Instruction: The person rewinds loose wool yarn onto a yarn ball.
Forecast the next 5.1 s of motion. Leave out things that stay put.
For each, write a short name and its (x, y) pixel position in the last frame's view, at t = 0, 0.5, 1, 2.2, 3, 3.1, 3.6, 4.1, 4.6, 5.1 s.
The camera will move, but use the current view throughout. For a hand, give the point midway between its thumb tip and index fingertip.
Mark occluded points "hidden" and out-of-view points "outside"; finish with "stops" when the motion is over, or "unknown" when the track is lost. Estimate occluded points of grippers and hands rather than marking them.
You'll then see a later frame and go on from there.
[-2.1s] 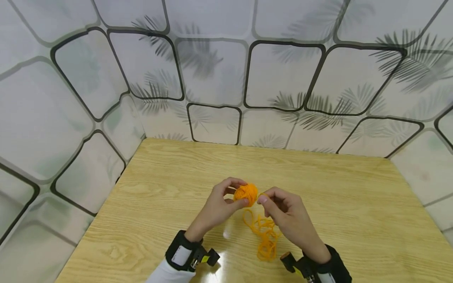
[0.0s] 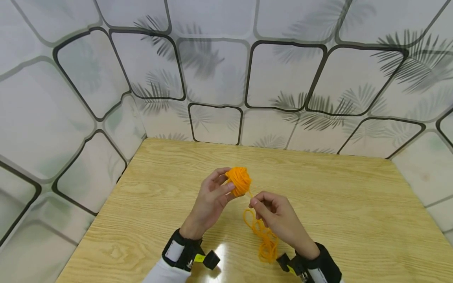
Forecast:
orange yarn ball: (239, 181) (238, 180) (242, 186) (249, 205) (255, 226) (256, 227) (259, 228) (254, 214) (240, 193) (233, 182)
left hand: (233, 177) (234, 177) (240, 183) (251, 202) (257, 223) (257, 225) (256, 225) (249, 210) (235, 191) (228, 180)
right hand: (252, 204) (251, 207) (252, 208) (264, 197) (282, 185) (284, 184) (285, 181) (275, 185) (264, 190) (255, 201)

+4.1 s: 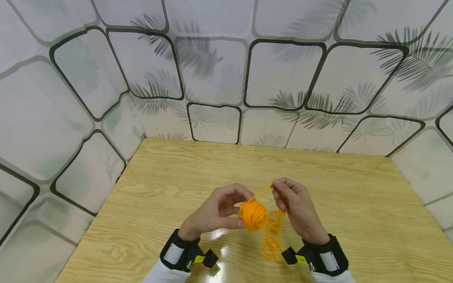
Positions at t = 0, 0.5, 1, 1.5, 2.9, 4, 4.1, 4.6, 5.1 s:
orange yarn ball: (253, 215) (239, 194) (232, 182) (231, 176) (246, 192) (257, 222) (256, 216) (241, 184) (243, 188)
left hand: (249, 211) (234, 192) (227, 181) (226, 174) (245, 190) (254, 217) (251, 210) (236, 181) (240, 184)
right hand: (274, 185) (264, 190) (254, 201) (250, 207) (259, 206) (270, 189) (266, 191) (249, 204) (249, 209)

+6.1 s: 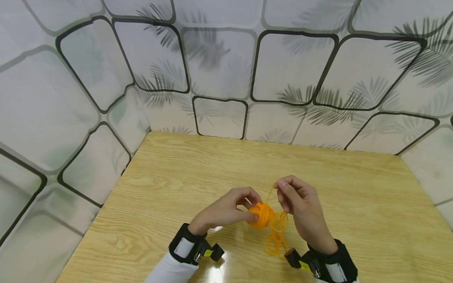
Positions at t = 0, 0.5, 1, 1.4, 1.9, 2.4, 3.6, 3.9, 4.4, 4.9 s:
orange yarn ball: (260, 215) (259, 203) (247, 180) (248, 184) (257, 207) (260, 216) (242, 173) (237, 170) (237, 168) (246, 182)
left hand: (260, 210) (254, 197) (242, 175) (245, 179) (257, 200) (258, 209) (235, 167) (230, 164) (234, 165) (248, 181)
right hand: (277, 186) (267, 187) (250, 202) (250, 204) (259, 200) (264, 198) (255, 199) (253, 202) (252, 205) (261, 202)

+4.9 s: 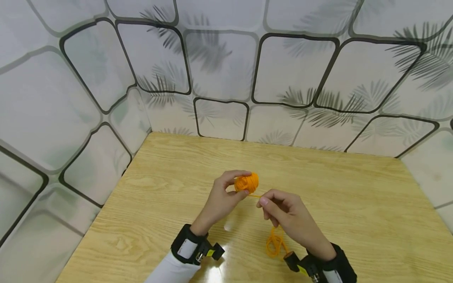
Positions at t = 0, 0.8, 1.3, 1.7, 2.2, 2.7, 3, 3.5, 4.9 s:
orange yarn ball: (247, 183) (263, 215) (258, 193) (248, 177) (240, 169) (240, 172) (247, 184) (256, 202) (243, 175)
left hand: (249, 182) (262, 214) (252, 189) (242, 176) (237, 169) (241, 174) (248, 186) (258, 204) (241, 175)
right hand: (262, 203) (281, 186) (267, 192) (258, 197) (254, 204) (256, 205) (261, 203) (275, 193) (259, 197)

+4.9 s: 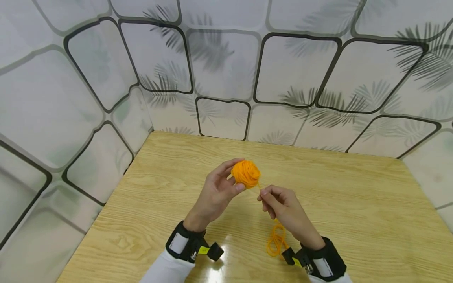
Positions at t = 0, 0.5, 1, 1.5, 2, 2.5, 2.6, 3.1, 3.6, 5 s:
orange yarn ball: (246, 174) (246, 171) (254, 187) (265, 207) (267, 204) (249, 174) (246, 171) (242, 169) (246, 178) (266, 208)
left hand: (243, 173) (246, 171) (256, 187) (265, 208) (263, 201) (244, 171) (242, 169) (241, 167) (249, 178) (264, 199)
right hand: (261, 196) (256, 204) (264, 201) (274, 193) (274, 188) (261, 196) (258, 198) (255, 203) (263, 200) (275, 187)

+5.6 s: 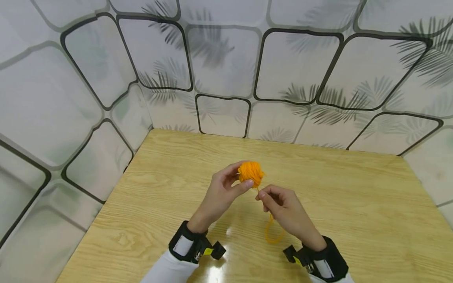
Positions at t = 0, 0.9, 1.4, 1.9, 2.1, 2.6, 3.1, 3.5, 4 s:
orange yarn ball: (251, 175) (254, 186) (261, 204) (267, 214) (264, 200) (247, 170) (250, 179) (260, 198) (268, 212)
left hand: (251, 173) (259, 187) (266, 205) (267, 206) (262, 195) (247, 169) (256, 179) (266, 199) (269, 211)
right hand: (260, 196) (269, 194) (289, 186) (291, 181) (279, 184) (257, 200) (266, 197) (276, 192) (283, 186)

